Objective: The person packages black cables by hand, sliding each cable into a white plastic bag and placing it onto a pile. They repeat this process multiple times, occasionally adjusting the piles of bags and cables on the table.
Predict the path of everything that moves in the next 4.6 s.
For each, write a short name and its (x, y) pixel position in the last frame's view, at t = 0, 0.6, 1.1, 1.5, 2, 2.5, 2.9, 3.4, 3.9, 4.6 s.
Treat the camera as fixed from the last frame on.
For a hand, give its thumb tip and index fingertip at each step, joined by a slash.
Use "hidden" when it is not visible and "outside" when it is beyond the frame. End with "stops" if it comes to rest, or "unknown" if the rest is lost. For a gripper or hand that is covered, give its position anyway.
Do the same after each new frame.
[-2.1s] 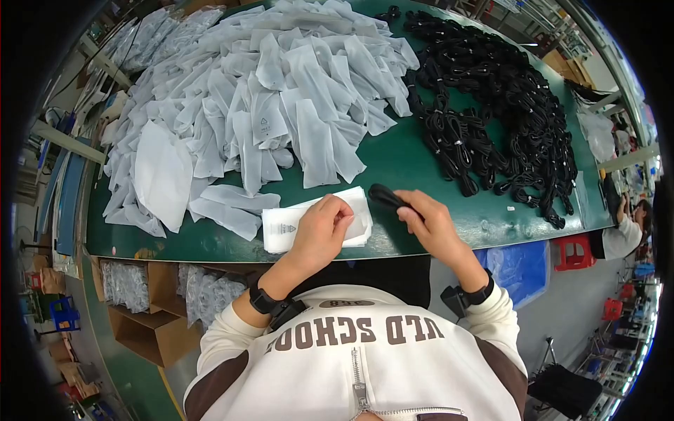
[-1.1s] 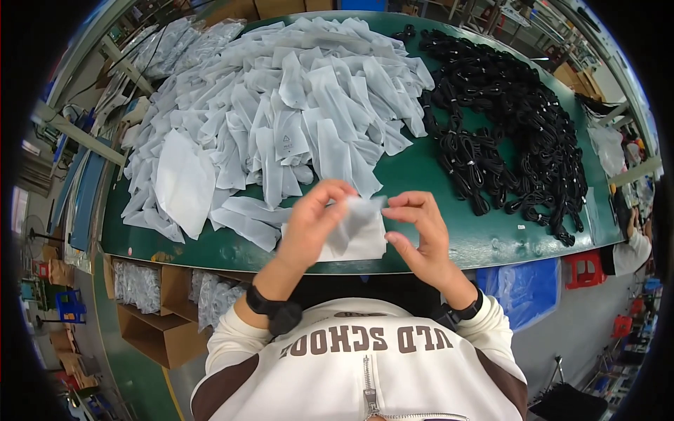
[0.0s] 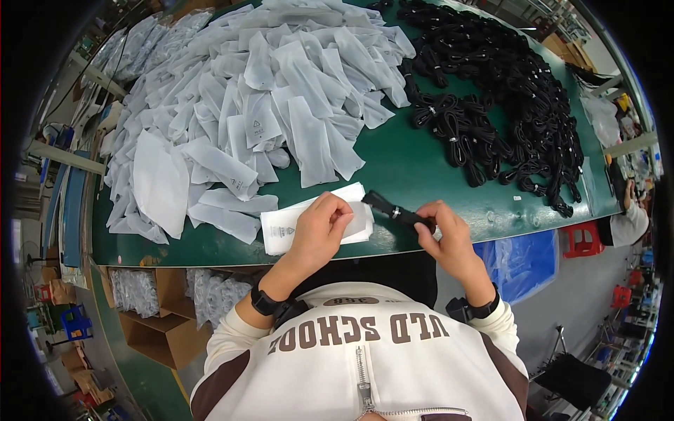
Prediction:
coiled black cable: (398, 213) (375, 223) hidden hidden hidden hidden hidden hidden hidden hidden
white plastic bag: (314, 221) (326, 218) (223, 138) (214, 144) (214, 144) (214, 144) (214, 144) hidden hidden hidden
coiled black cable: (455, 145) (455, 145) (452, 141) (415, 182) (383, 222) (376, 226) hidden hidden hidden hidden
white plastic bag: hidden hidden (315, 220) (314, 220) (315, 220) (321, 219) (294, 166) (228, 143) stops
coiled black cable: hidden hidden hidden (469, 168) (469, 168) (469, 168) (469, 168) (451, 175) (391, 226) (373, 216)
white plastic bag: hidden hidden hidden hidden hidden hidden (317, 220) (314, 220) (315, 221) (336, 227)
left hand: (349, 217)/(344, 215) (351, 219)/(351, 217) (193, 130)/(190, 123) (356, 224)/(351, 217) (348, 220)/(345, 215) (354, 219)/(351, 216) (255, 145)/(264, 143) (361, 225)/(358, 214) (347, 216)/(344, 215) (351, 211)/(348, 207)
right hand: (421, 226)/(424, 216) (388, 232)/(387, 213) (448, 155)/(450, 137) (416, 196)/(418, 180) (394, 233)/(389, 214) (372, 235)/(376, 215) (397, 201)/(401, 184) (458, 185)/(462, 175) (409, 233)/(407, 221) (375, 233)/(376, 205)

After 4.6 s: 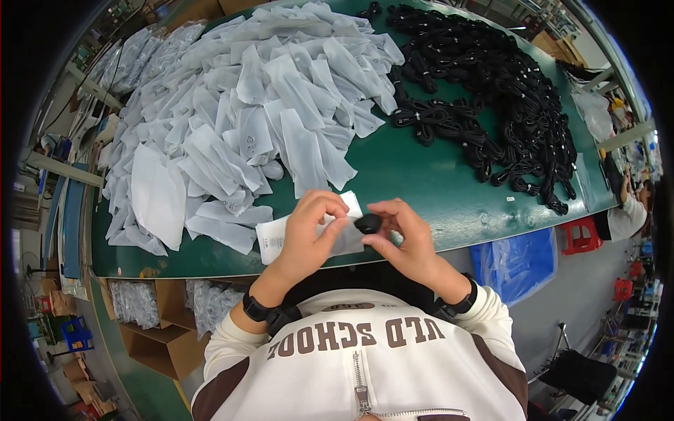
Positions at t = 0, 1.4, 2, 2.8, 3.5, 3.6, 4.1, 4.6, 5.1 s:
white plastic bag: (329, 236) (231, 158) (231, 158) (231, 158) (231, 158) (231, 158) (231, 158) (231, 158) hidden
coiled black cable: hidden (394, 222) (370, 236) hidden hidden hidden hidden hidden hidden
white plastic bag: hidden (307, 229) (309, 230) (245, 138) (232, 138) stops
coiled black cable: hidden (420, 135) (420, 135) (420, 135) (381, 218) (377, 227) (372, 243) (358, 235) hidden
white plastic bag: hidden hidden hidden (307, 231) (307, 231) (306, 231) (305, 235) (310, 234) (252, 141)
left hand: (344, 220)/(340, 216) (344, 231)/(340, 226) (336, 228)/(334, 224) (218, 114)/(220, 104) (339, 239)/(333, 231) (338, 233)/(333, 229) (334, 233)/(330, 231) (341, 227)/(336, 224) (234, 133)/(233, 123)
right hand: (369, 240)/(369, 213) (402, 235)/(399, 213) (387, 242)/(371, 227) (416, 151)/(413, 126) (400, 227)/(393, 212) (400, 231)/(393, 218) (388, 243)/(382, 230) (367, 243)/(361, 221) (431, 148)/(433, 129)

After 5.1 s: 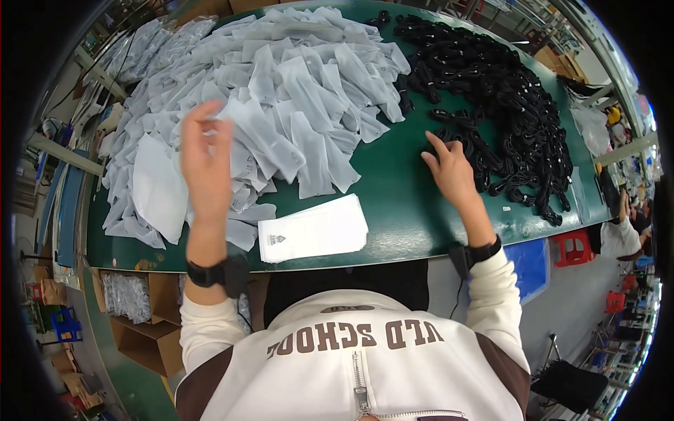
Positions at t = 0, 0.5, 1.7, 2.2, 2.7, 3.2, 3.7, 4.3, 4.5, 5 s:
white plastic bag: (263, 137) (275, 153) (275, 153) (275, 153) (275, 153) hidden hidden hidden hidden hidden
coiled black cable: (439, 145) (391, 203) hidden hidden hidden hidden hidden hidden hidden hidden
white plastic bag: (313, 228) (310, 229) (258, 132) (282, 129) stops
coiled black cable: (456, 161) (456, 161) (456, 161) (410, 195) (380, 246) (369, 218) hidden hidden hidden hidden
white plastic bag: hidden hidden (312, 229) (310, 229) (312, 230) (332, 228) (248, 138) (236, 146) stops
coiled black cable: hidden hidden hidden (438, 116) (438, 116) (438, 116) (435, 113) (390, 211) (378, 226) (365, 224)
left hand: (243, 128)/(244, 119) (345, 233)/(340, 229) (238, 124)/(238, 115) (345, 232)/(343, 228) (345, 234)/(342, 232) (343, 219)/(338, 215) (240, 134)/(235, 122) (341, 230)/(338, 227) (340, 229)/(336, 227) (344, 224)/(341, 222)
right hand: (431, 155)/(434, 138) (405, 212)/(405, 201) (440, 175)/(449, 153) (431, 209)/(434, 200) (401, 249)/(398, 241) (374, 238)/(363, 224) (441, 125)/(442, 109) (404, 217)/(396, 202) (394, 233)/(386, 217) (377, 232)/(364, 218)

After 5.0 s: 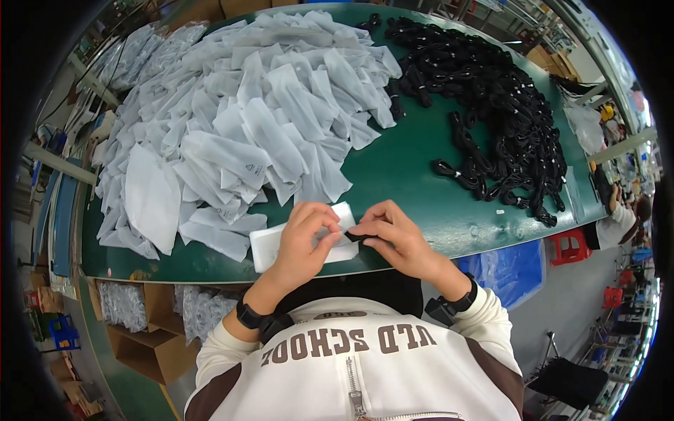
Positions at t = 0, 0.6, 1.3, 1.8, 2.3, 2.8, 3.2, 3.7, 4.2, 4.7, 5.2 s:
coiled black cable: (356, 234) (278, 105) hidden hidden hidden hidden hidden hidden hidden hidden hidden
white plastic bag: (311, 238) (262, 144) (265, 121) (258, 115) stops
coiled black cable: hidden (403, 96) (410, 134) (402, 170) (379, 238) (366, 248) (342, 211) (339, 162) (358, 170) hidden hidden
white plastic bag: hidden (304, 239) (304, 239) (302, 238) (303, 239) (307, 240) (322, 223) (322, 182) (356, 205) (374, 197) (369, 115)
left hand: (336, 233)/(333, 231) (260, 111)/(263, 110) (239, 87)/(250, 84) (334, 237)/(332, 226) (334, 238)/(331, 237) (339, 241)/(337, 240) (327, 208)/(322, 206) (319, 149)/(334, 145) (365, 198)/(362, 153) (389, 201)/(380, 134) (376, 114)/(366, 69)
right hand: (369, 240)/(356, 227) (401, 111)/(397, 96) (417, 133)/(421, 127) (400, 179)/(403, 168) (382, 247)/(384, 227) (370, 256)/(366, 242) (372, 229)/(365, 215) (360, 193)/(359, 177) (354, 190)/(374, 182) (361, 173)/(378, 160) (417, 88)/(414, 105)

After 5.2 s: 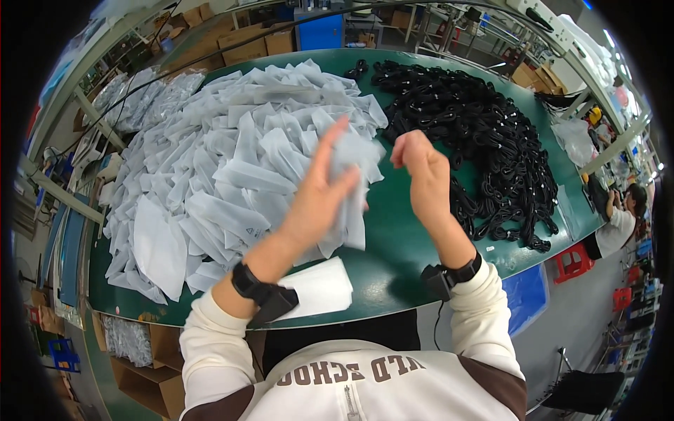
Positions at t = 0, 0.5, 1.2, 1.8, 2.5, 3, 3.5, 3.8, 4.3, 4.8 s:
bunch of coiled black cables: (411, 121) (408, 127) (425, 180) (420, 227) (420, 227) (420, 227) (420, 227) hidden hidden hidden
coiled black cable: hidden hidden (397, 149) (392, 174) (369, 290) (367, 301) hidden hidden hidden hidden
white plastic bag: (305, 292) (305, 292) (305, 292) (301, 291) (300, 292) (304, 296) (311, 254) (290, 229) stops
coiled black cable: hidden hidden hidden hidden (401, 223) (401, 223) (401, 223) (409, 221) (374, 283) (365, 299)
left hand: (359, 178)/(349, 131) (301, 204)/(307, 159) (311, 210)/(312, 170) (341, 293)/(335, 286) (325, 281)/(321, 280) (335, 289)/(333, 289) (291, 225)/(295, 225) (284, 224)/(281, 213) (333, 287)/(330, 284) (341, 290)/(340, 290)
right hand: (396, 148)/(395, 165) (394, 118)/(399, 106) (399, 173)/(398, 151) (397, 185)/(406, 184) (395, 300)/(399, 293) (385, 302)/(386, 297) (371, 262)/(368, 239) (406, 235)/(405, 222) (397, 291)/(392, 280) (376, 300)/(367, 291)

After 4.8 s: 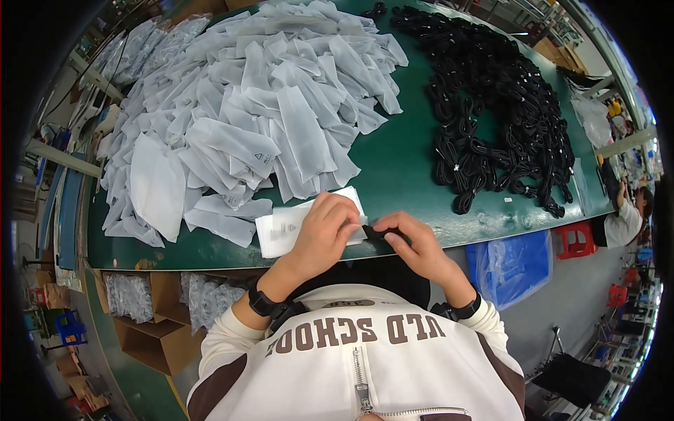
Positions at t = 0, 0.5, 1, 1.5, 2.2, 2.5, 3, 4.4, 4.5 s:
white plastic bag: (316, 225) (322, 142) (318, 107) (318, 107) (318, 107) (318, 107) (318, 107) hidden hidden
coiled black cable: hidden (444, 168) (443, 175) (391, 206) (383, 239) (372, 215) hidden hidden hidden
white plastic bag: hidden (312, 224) (310, 223) (310, 223) (321, 221) (332, 218) (299, 110) (347, 144) (347, 144)
coiled black cable: hidden hidden (427, 153) (424, 147) (424, 147) (424, 147) (428, 148) (380, 233) (374, 226)
left hand: (354, 223)/(353, 222) (291, 116)/(300, 117) (348, 227)/(342, 215) (351, 226)/(346, 221) (355, 228)/(353, 225) (353, 206)/(348, 204) (295, 126)/(293, 113) (352, 230)/(352, 225) (352, 222)/(350, 218)
right hand: (390, 237)/(382, 226) (434, 172)/(440, 154) (433, 176)/(441, 162) (407, 210)/(405, 201) (389, 242)/(382, 231) (378, 228)/(375, 205) (419, 161)/(423, 144) (385, 237)/(377, 220) (383, 236)/(376, 218)

